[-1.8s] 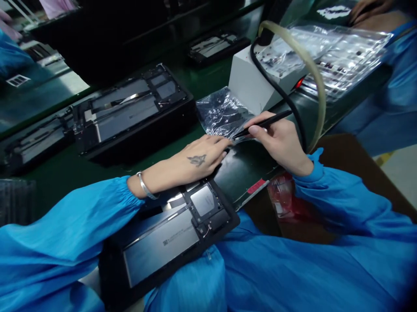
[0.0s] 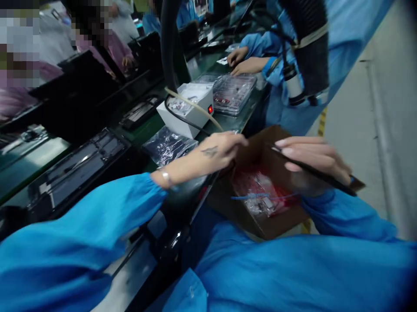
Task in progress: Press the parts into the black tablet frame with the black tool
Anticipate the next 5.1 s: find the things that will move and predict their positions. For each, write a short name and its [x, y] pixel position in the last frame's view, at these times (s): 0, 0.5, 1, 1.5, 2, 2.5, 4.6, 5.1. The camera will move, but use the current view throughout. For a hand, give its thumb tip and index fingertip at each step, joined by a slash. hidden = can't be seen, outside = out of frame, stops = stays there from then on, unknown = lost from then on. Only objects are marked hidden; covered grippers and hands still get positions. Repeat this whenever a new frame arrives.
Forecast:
black tweezers: [314, 172] [333, 119] [50, 232] [91, 222] [90, 224] [93, 223] hidden hidden
thin black flex cable: hidden hidden hidden hidden hidden hidden outside [4, 274]
left hand: [233, 148]/[245, 145] [248, 156]/[268, 137] [102, 249]/[111, 232] [101, 251]/[117, 232] [103, 250]/[118, 232] [104, 249]/[117, 232] outside outside/[76, 285]
right hand: [275, 157]/[274, 150] [342, 124]/[307, 122] [34, 253]/[58, 246] [86, 231]/[94, 235] [84, 237]/[97, 233] [84, 237]/[100, 231] unknown

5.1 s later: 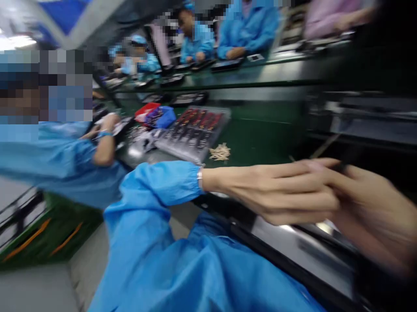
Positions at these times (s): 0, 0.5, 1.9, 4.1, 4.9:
black tweezers: hidden [340, 166] [364, 157] hidden [387, 185]
thin black flex cable: [324, 147] [305, 154] [307, 158] [249, 194] [312, 141]
left hand: [309, 207]/[297, 194] [300, 165]/[292, 164] [313, 172]/[287, 179] [245, 202]/[246, 189] [332, 154]/[319, 169]

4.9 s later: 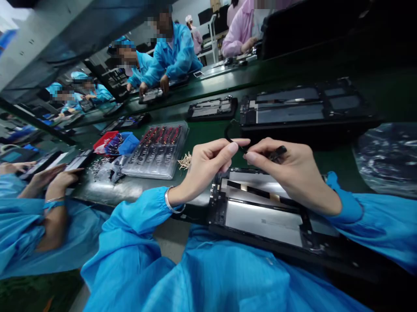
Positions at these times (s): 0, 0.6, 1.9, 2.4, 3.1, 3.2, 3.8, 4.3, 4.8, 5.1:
black tablet frame with silver interior: [277, 215] [277, 215] [277, 215] [277, 215] [277, 215] [277, 215] [277, 215] [267, 204] [268, 188] outside
black tweezers: [277, 154] [319, 177] [317, 176] [323, 173] [316, 176] [314, 178] [308, 175] [281, 243] [293, 218] hidden
thin black flex cable: [231, 136] [266, 176] [274, 178] [276, 176] [275, 177] [275, 177] [280, 176] [275, 175] [274, 148] hidden
left hand: [242, 143]/[245, 155] [237, 170]/[245, 163] [251, 180]/[258, 179] [248, 179]/[262, 176] [249, 177]/[263, 176] [250, 178]/[263, 176] [264, 178]/[284, 176] [269, 166]/[267, 172] [272, 149]/[275, 140] [270, 134]/[261, 148]
right hand: [243, 154]/[247, 161] [288, 178]/[298, 186] [287, 176]/[297, 184] [289, 172]/[304, 182] [292, 176]/[304, 184] [291, 176]/[303, 185] [297, 175]/[301, 177] [305, 266]/[249, 210] [291, 227]/[265, 222] outside

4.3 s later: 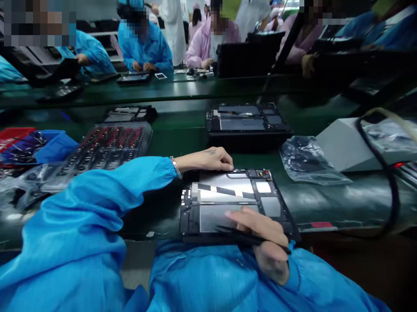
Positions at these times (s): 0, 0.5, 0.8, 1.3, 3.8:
black tablet frame with silver interior: [233, 204] [237, 193] [344, 124] [268, 167] [216, 205]
black tweezers: [253, 238] [256, 213] [395, 205] [325, 184] [236, 229]
thin black flex cable: [237, 177] [236, 154] hidden hidden [215, 170]
left hand: [232, 169]/[231, 175] [237, 154]/[237, 147] [240, 141]/[230, 154] [227, 150]/[213, 170] [171, 196]/[160, 167]
right hand: [273, 253]/[223, 213] [255, 221]/[237, 221] [327, 171]/[356, 156] [288, 165]/[287, 159] [231, 231]/[216, 231]

